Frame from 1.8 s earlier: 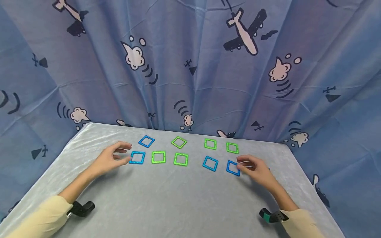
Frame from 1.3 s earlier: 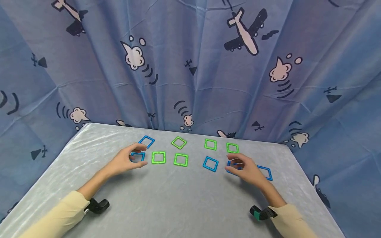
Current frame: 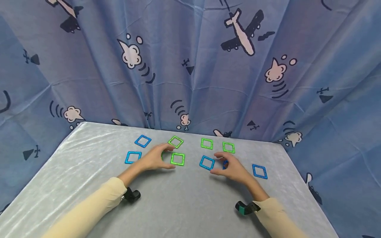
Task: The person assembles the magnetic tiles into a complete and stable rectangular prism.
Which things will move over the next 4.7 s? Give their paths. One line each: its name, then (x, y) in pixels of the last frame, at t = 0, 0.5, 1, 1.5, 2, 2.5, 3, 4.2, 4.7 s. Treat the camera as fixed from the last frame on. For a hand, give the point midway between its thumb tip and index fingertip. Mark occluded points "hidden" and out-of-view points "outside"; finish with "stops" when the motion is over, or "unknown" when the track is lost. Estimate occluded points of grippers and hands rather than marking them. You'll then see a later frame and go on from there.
blue square magnetic tile: (207, 163) (207, 163) (207, 163) (207, 163) (207, 163) (209, 162) (209, 162) (200, 161) (198, 162)
left hand: (182, 157) (184, 157) (186, 157) (186, 158) (186, 159) (186, 157) (185, 157) (191, 159) (192, 160)
right hand: (218, 162) (216, 162) (214, 163) (214, 164) (214, 165) (215, 163) (216, 163) (207, 161) (204, 162)

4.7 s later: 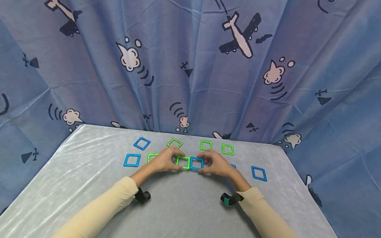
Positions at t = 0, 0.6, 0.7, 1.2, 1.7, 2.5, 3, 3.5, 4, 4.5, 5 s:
left hand: (191, 162) (191, 164) (191, 164) (186, 161) (167, 156) (151, 157) (158, 157) stops

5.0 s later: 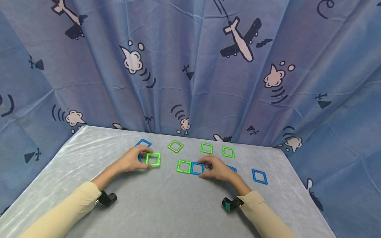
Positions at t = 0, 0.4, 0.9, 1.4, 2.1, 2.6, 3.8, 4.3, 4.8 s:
green square magnetic tile: (153, 159) (155, 159) (157, 157) (160, 158) (167, 160) (170, 161) (173, 162) stops
left hand: (159, 159) (161, 158) (163, 156) (165, 156) (174, 158) (176, 159) (179, 159) (181, 159) (183, 158)

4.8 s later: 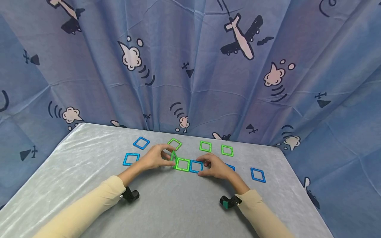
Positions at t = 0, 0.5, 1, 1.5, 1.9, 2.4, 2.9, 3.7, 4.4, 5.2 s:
right hand: (203, 167) (203, 167) (203, 167) (203, 167) (202, 167) (204, 165) (218, 162) (229, 167) (234, 175) (234, 173)

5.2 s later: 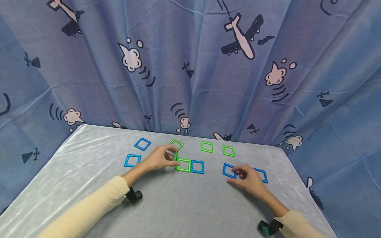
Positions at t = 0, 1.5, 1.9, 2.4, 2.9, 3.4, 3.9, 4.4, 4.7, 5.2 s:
blue square magnetic tile: (230, 171) (230, 169) (230, 167) (225, 163) (215, 163) (205, 165) (200, 170) (197, 169) (194, 169) (191, 169)
right hand: (236, 174) (234, 172) (235, 169) (232, 164) (222, 163) (213, 164) (208, 164) (202, 164) (201, 164) (198, 164)

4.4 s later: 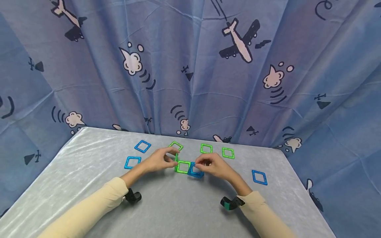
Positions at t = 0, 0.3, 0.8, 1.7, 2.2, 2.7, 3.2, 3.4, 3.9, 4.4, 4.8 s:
blue square magnetic tile: (196, 171) (193, 170) (191, 170) (185, 169) stops
right hand: (202, 166) (200, 166) (197, 165) (189, 165) (188, 165) (188, 165) (188, 165) (189, 165) (193, 167) stops

